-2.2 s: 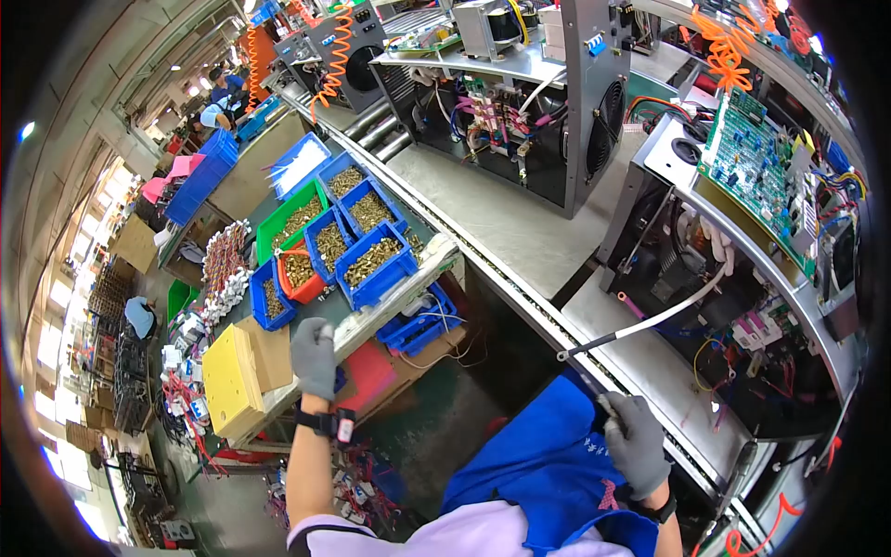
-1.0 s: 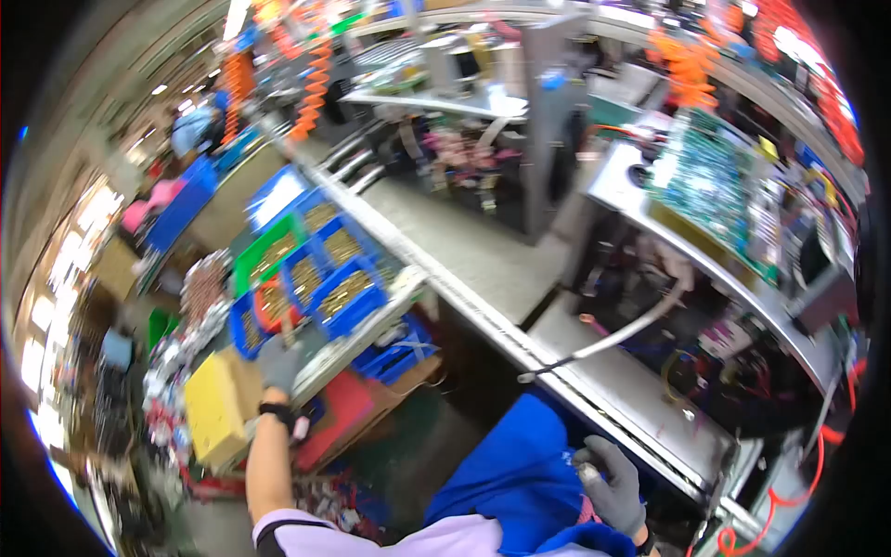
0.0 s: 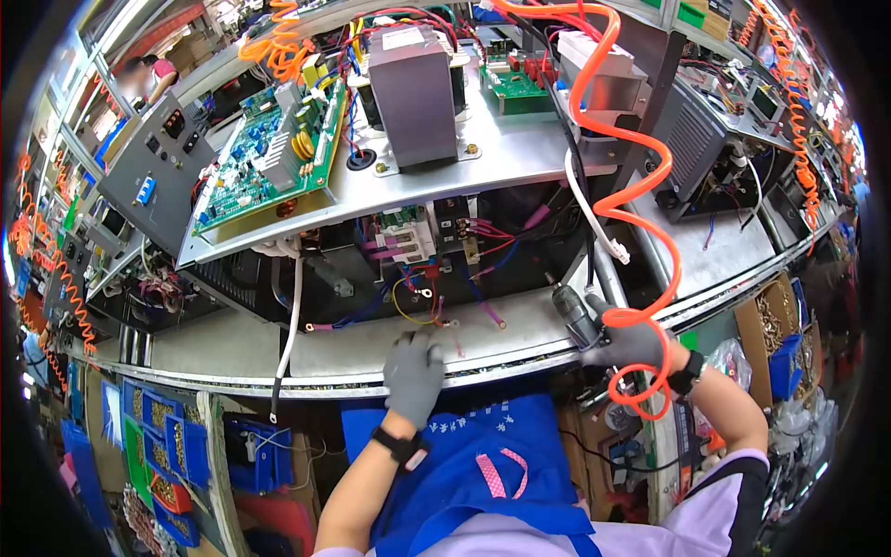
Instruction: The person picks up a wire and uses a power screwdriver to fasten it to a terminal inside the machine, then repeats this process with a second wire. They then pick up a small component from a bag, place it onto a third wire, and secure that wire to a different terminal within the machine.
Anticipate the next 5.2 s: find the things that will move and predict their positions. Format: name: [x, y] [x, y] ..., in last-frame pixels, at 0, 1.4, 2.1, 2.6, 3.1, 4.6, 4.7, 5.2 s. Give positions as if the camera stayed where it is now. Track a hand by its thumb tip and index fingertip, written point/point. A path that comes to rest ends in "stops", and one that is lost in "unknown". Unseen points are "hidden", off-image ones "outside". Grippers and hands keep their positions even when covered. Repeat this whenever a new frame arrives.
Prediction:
silver pneumatic screwdriver: [578, 317] [535, 427] [553, 434] [561, 412] [540, 404] [554, 401] [560, 405] [522, 372]
orange coiled air hose: [620, 209] [644, 221] [661, 224] [654, 218] [643, 213] [646, 209] [653, 200] [629, 190]
small brass screw: hidden [459, 315] [474, 334] [507, 281] [479, 278] [487, 259] [486, 259] [469, 230]
left hand: [438, 350]/[428, 337] [443, 306]/[458, 326] [470, 317]/[480, 332] [469, 263]/[478, 257] [486, 261]/[487, 243] [494, 264]/[504, 254] [498, 266]/[505, 257] [483, 248]/[486, 240]
right hand: [588, 360]/[592, 324] [556, 469]/[519, 409] [580, 472]/[532, 425] [554, 464]/[556, 380] [531, 452]/[528, 375] [551, 452]/[543, 368] [572, 448]/[542, 379] [525, 392]/[503, 359]

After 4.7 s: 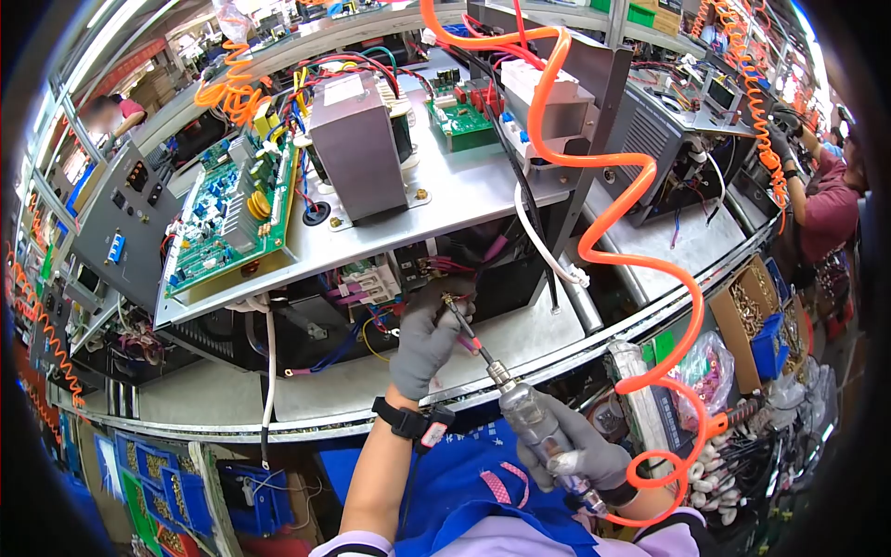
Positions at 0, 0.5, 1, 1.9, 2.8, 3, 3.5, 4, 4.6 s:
silver pneumatic screwdriver: [536, 427] [495, 402] [485, 403] [479, 420] [542, 337] stops
orange coiled air hose: [606, 227] [581, 216] [583, 224] [551, 240] [515, 179] stops
small brass screw: [447, 298] [426, 273] hidden hidden hidden hidden hidden hidden hidden
left hand: [460, 302]/[467, 292] [445, 283]/[448, 274] [458, 345]/[465, 346] [453, 332]/[460, 315] [448, 383]/[485, 385] [442, 387]/[481, 390] [426, 412]/[460, 410] [423, 429]/[447, 424] [477, 449]/[484, 442]
right hand: [551, 469]/[516, 405] [497, 424]/[475, 391] [493, 414]/[461, 394] [476, 447]/[457, 403] [672, 359]/[675, 348] [713, 387]/[711, 373] [717, 397]/[709, 386] [737, 362]/[736, 359] [731, 364]/[730, 358]

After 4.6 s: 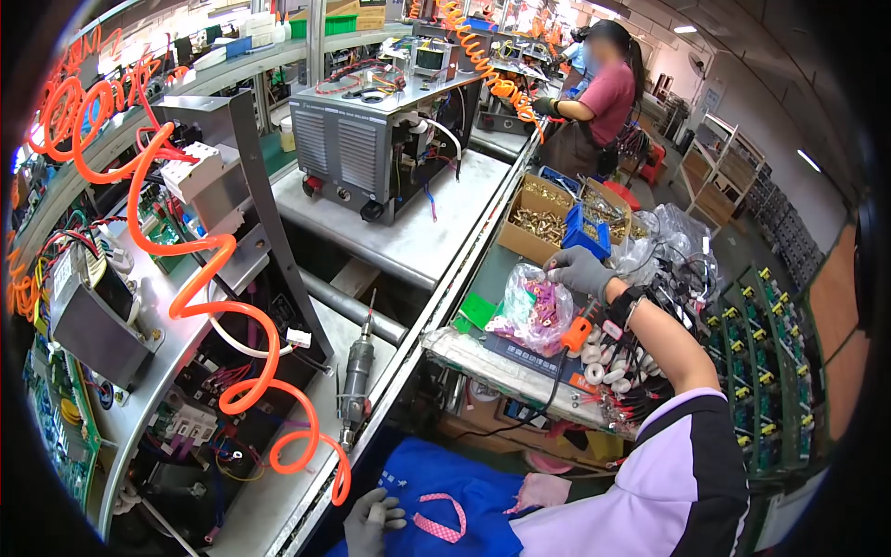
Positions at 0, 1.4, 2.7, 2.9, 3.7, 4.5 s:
silver pneumatic screwdriver: [356, 377] [356, 377] [356, 377] [348, 379] [349, 363] [386, 368]
orange coiled air hose: [192, 285] [192, 285] [192, 285] [252, 285] [273, 271] [301, 229]
short pink jumper wire: [548, 270] hidden hidden [281, 491] hidden [267, 505]
short pink jumper wire: [548, 270] hidden hidden [286, 488] hidden [285, 491]
left hand: [378, 503]/[383, 492] [323, 536]/[353, 532] [290, 513]/[291, 508] [271, 499]/[270, 500] [299, 471]/[297, 474] [292, 501]/[295, 486]
right hand: [551, 277]/[547, 273] [344, 523]/[323, 513] [352, 505]/[321, 475] [353, 399]/[352, 361] [328, 386]/[349, 336] [360, 353]/[359, 358]

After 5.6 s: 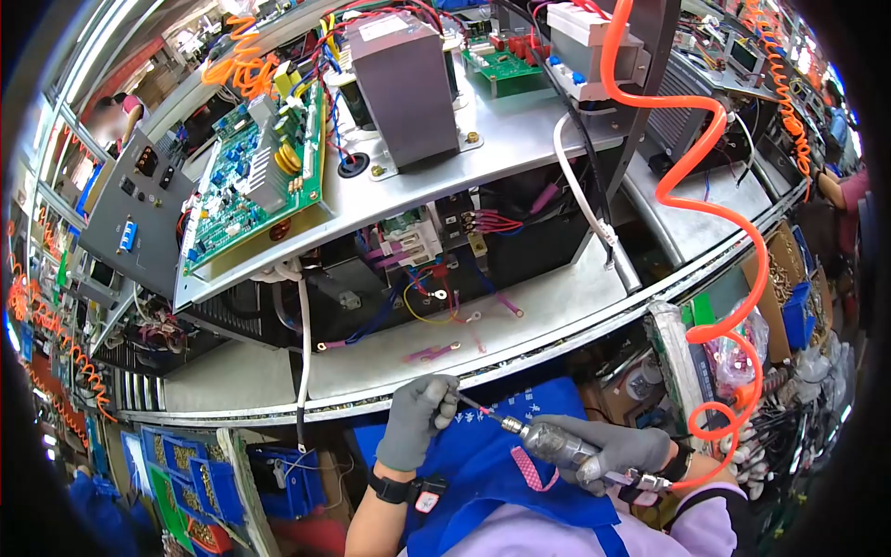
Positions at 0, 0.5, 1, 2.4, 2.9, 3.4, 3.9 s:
silver pneumatic screwdriver: [562, 447] [566, 435] [586, 395] [549, 357] [530, 363] [590, 402] [441, 472]
orange coiled air hose: [671, 188] [674, 193] [671, 186] [649, 167] [628, 164] [665, 184] hidden
short pink jumper wire: [422, 354] [416, 355] [443, 276] [432, 238] [433, 246] [411, 245] [411, 245]
small brass screw: [451, 390] [456, 347] [480, 268] hidden hidden hidden hidden
left hand: [441, 380]/[458, 388] [409, 361]/[400, 352] [423, 304]/[418, 289] [418, 250]/[420, 235] [419, 251]/[420, 235] [384, 393]/[374, 377] [173, 497]/[177, 499]
right hand: [583, 478]/[539, 427] [583, 472]/[541, 409] [596, 444]/[559, 355] [555, 379]/[517, 322] [529, 378]/[505, 325] [595, 415]/[580, 358] [481, 492]/[471, 429]

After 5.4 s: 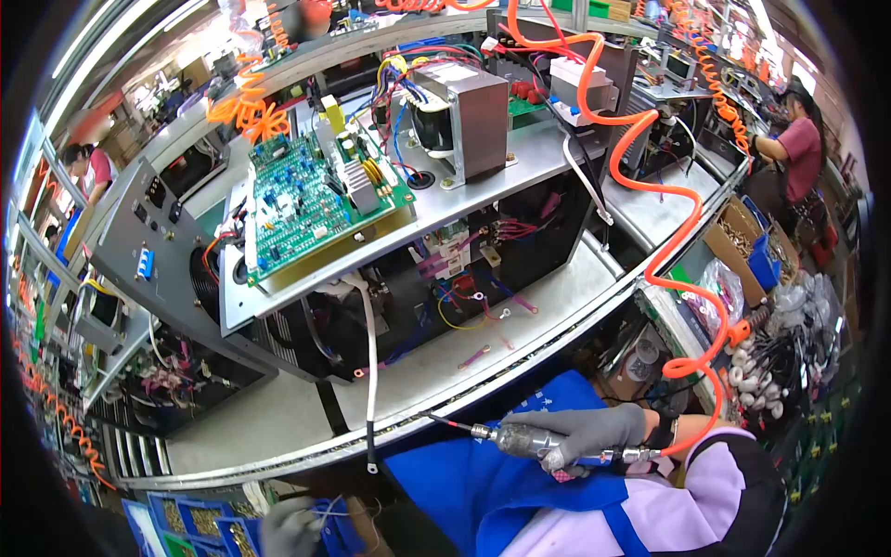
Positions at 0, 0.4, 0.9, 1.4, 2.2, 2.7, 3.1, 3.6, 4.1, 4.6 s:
silver pneumatic screwdriver: [532, 443] [591, 419] [610, 404] [623, 366] [630, 366] [636, 338] [569, 380] [563, 353] [569, 335] [616, 334]
orange coiled air hose: [629, 181] [640, 182] [638, 189] [637, 187] [615, 195] [622, 184] [605, 189] [603, 187] [601, 185] [618, 175]
short pink jumper wire: [473, 356] [473, 356] [473, 356] [477, 355] [534, 303] [530, 256] [450, 324] [475, 287] [489, 284] [491, 301]
small brass screw: hidden [476, 388] [504, 384] [524, 301] [543, 291] [541, 238] [450, 307] [484, 262] hidden hidden
left hand: [298, 520]/[296, 506] [463, 387]/[471, 382] [491, 375]/[501, 377] [467, 366]/[457, 363] [526, 317]/[527, 304] [528, 310]/[529, 304] [496, 263]/[490, 263] [478, 277]/[470, 271] [487, 269]/[482, 259] [502, 284]/[495, 282]
right hand: [547, 466]/[507, 428] [603, 441]/[561, 404] [630, 415]/[579, 396] [647, 379]/[595, 351] [643, 389]/[605, 342] [649, 379]/[615, 313] [588, 420]/[543, 354] [568, 387]/[548, 325] [573, 363]/[551, 305] [616, 328]/[589, 310]

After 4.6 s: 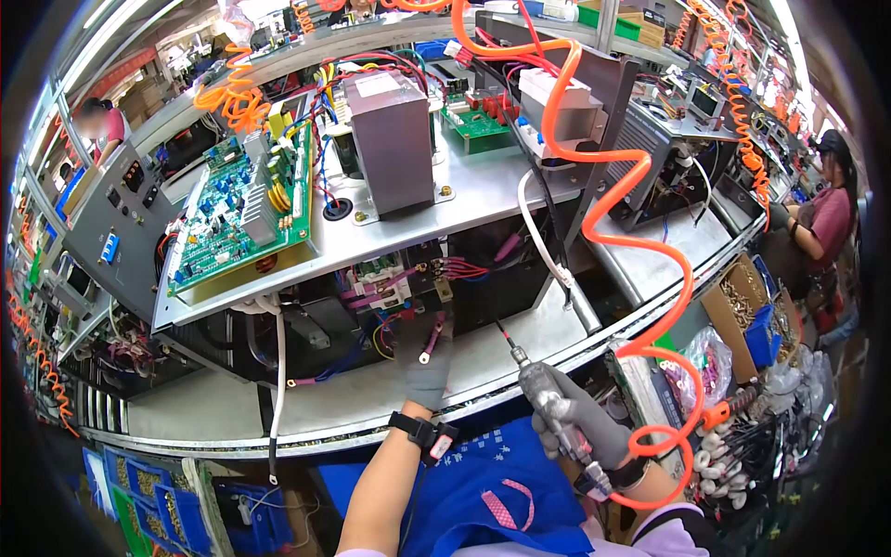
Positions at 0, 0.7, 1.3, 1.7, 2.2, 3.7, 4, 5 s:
silver pneumatic screwdriver: [554, 411] [554, 388] [577, 427] [554, 377] [554, 375] [574, 443] [575, 442] [559, 440]
orange coiled air hose: [599, 223] [654, 221] [622, 212] [647, 198] [652, 193] [595, 239] [589, 240] [566, 244]
short pink jumper wire: [432, 340] [449, 330] [462, 358] [436, 380] [442, 378] [456, 369] [461, 366] [470, 350]
left hand: [446, 324]/[439, 320] [456, 330]/[455, 318] [458, 340]/[468, 330] [443, 373]/[454, 367] [450, 361]/[465, 357] [456, 352]/[476, 354] [470, 353]/[487, 356] [473, 357]/[484, 352]
right hand: [551, 408]/[535, 374] [549, 356]/[525, 372] [594, 427]/[549, 396] [547, 345]/[526, 365] [549, 343]/[523, 365] [585, 468]/[552, 415] [585, 466]/[554, 415] [556, 470]/[544, 406]

